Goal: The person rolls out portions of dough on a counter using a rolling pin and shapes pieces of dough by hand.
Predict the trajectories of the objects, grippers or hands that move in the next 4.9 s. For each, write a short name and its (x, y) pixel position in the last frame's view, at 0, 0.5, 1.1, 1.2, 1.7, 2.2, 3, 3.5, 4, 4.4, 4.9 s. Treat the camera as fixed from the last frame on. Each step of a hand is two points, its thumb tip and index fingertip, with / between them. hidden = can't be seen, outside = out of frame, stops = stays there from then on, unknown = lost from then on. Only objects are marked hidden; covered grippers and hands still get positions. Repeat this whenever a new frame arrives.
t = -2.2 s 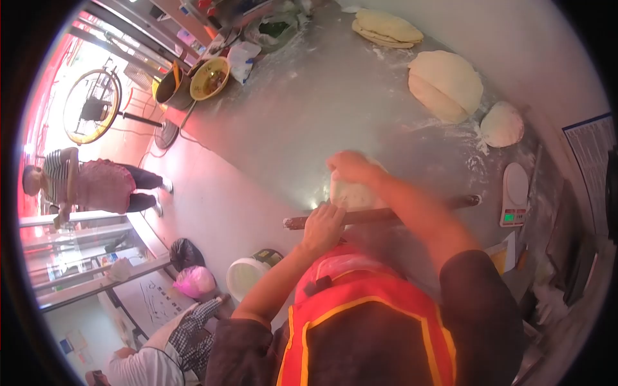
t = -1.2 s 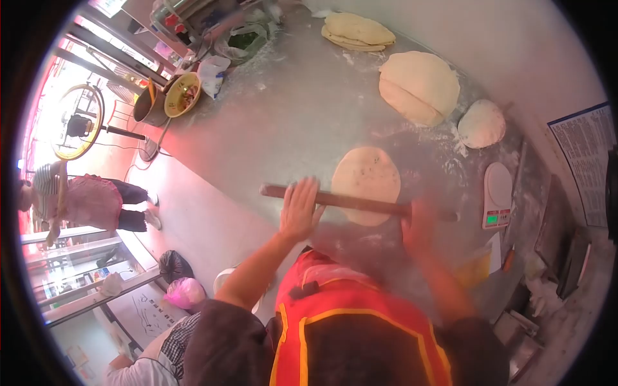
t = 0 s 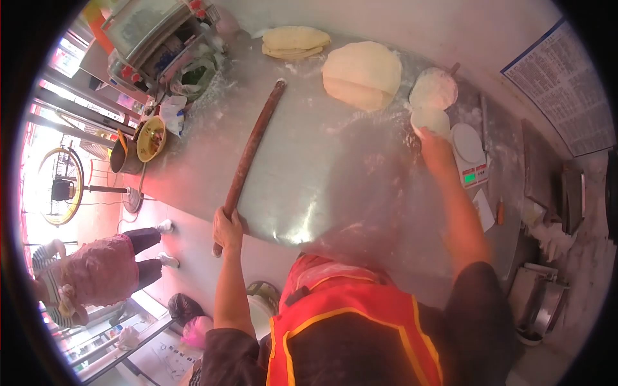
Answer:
long wooden rolling pin: (245, 162) (245, 166) (312, 220) (301, 205) (223, 168) (242, 193) (224, 186) (153, 154) (153, 154) (153, 154) (162, 142)
speckled round flat dough: (430, 122) (359, 199) (341, 187) (341, 187) (322, 179) (320, 175) (337, 175) (334, 185) (346, 109) (349, 186) (349, 180)
left hand: (234, 213)/(226, 211) (233, 212)/(225, 210) (291, 266)/(284, 256) (284, 269)/(276, 262) (260, 256)/(249, 256) (269, 264)/(258, 264) (241, 223)/(235, 220) (325, 167)/(330, 149) (322, 137)/(321, 135) (323, 196)/(319, 180) (196, 166)/(188, 160)
right hand: (423, 142)/(422, 134) (346, 215)/(351, 191) (362, 214)/(360, 192) (342, 199)/(339, 177) (314, 173)/(308, 153) (331, 182)/(325, 161) (362, 171)/(371, 159) (345, 179)/(346, 170) (376, 137)/(371, 133) (376, 186)/(375, 169) (345, 188)/(346, 167)

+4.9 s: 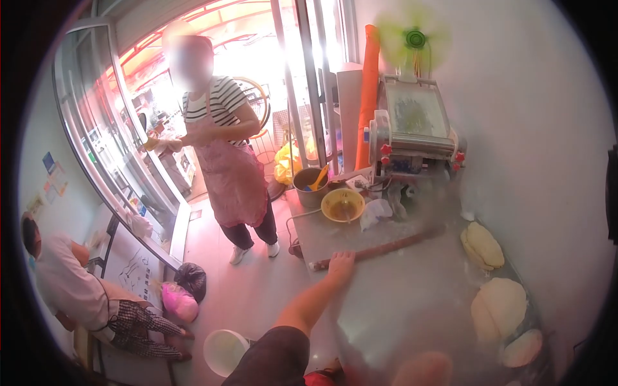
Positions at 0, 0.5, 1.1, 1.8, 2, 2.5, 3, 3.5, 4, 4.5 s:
long wooden rolling pin: (382, 250) (402, 341) (426, 365) (405, 353) (420, 367) outside (470, 339) (431, 363) outside (361, 380)
left hand: (354, 265)/(353, 254) (338, 345)/(340, 336) (332, 382)/(324, 375) (327, 378)/(317, 370) outside/(319, 379) outside (461, 313)/(466, 295) (396, 351)/(400, 338) (325, 367)/(321, 357) (317, 373)/(312, 364)
right hand: (417, 375)/(431, 364) (418, 376)/(439, 366) (418, 338)/(428, 322) (419, 359)/(427, 345) (418, 344)/(427, 329) outside (485, 373)/(499, 367) outside (454, 364)/(469, 359) (450, 365)/(449, 364)

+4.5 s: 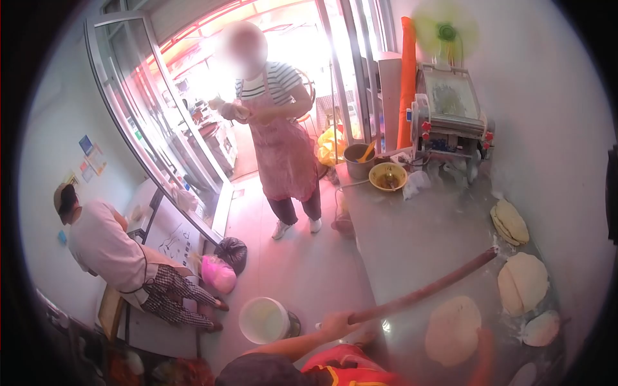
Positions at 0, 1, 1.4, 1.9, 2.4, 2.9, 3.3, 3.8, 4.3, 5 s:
long wooden rolling pin: (413, 297) (419, 319) (415, 360) (417, 338) (423, 345) (407, 362) (454, 359) (441, 354) (428, 336) (411, 221)
left hand: (360, 324)/(356, 316) (372, 325)/(371, 318) (374, 352)/(372, 343) (368, 323)/(365, 314) (368, 333)/(364, 324) (373, 350)/(369, 342) (464, 353)/(478, 339) (456, 338)/(467, 324) (427, 312)/(433, 305) (434, 299)/(435, 290)
right hand: (478, 330)/(476, 331) (455, 362)/(454, 364) (455, 363)/(469, 353) (456, 336)/(468, 324) (455, 346)/(469, 332) (455, 382)/(464, 370) outside outside (441, 383)/(453, 375) (473, 332)/(473, 335)

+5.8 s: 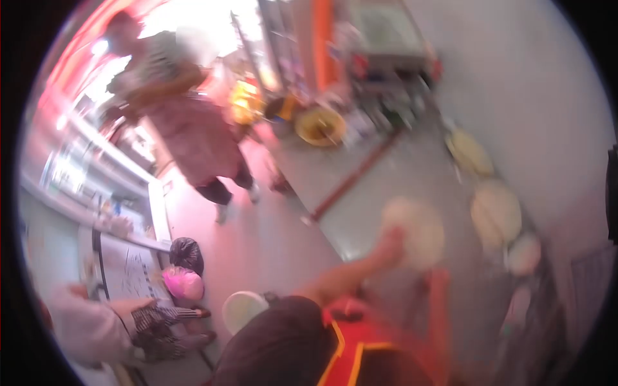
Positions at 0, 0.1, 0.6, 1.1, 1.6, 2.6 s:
large plain dough sheet: (497, 212) (497, 212) (497, 212) (498, 214) (503, 215) (415, 243)
left hand: (403, 243)/(404, 228) (391, 256)/(393, 234) (402, 245)/(401, 223) (476, 237)/(481, 218) (490, 228)/(485, 220) (398, 245)/(386, 229)
right hand: (435, 268)/(437, 267) (436, 265)/(448, 257) (469, 243)/(482, 235) (513, 215)/(520, 212) (516, 218)/(521, 213) (440, 234)/(446, 227)

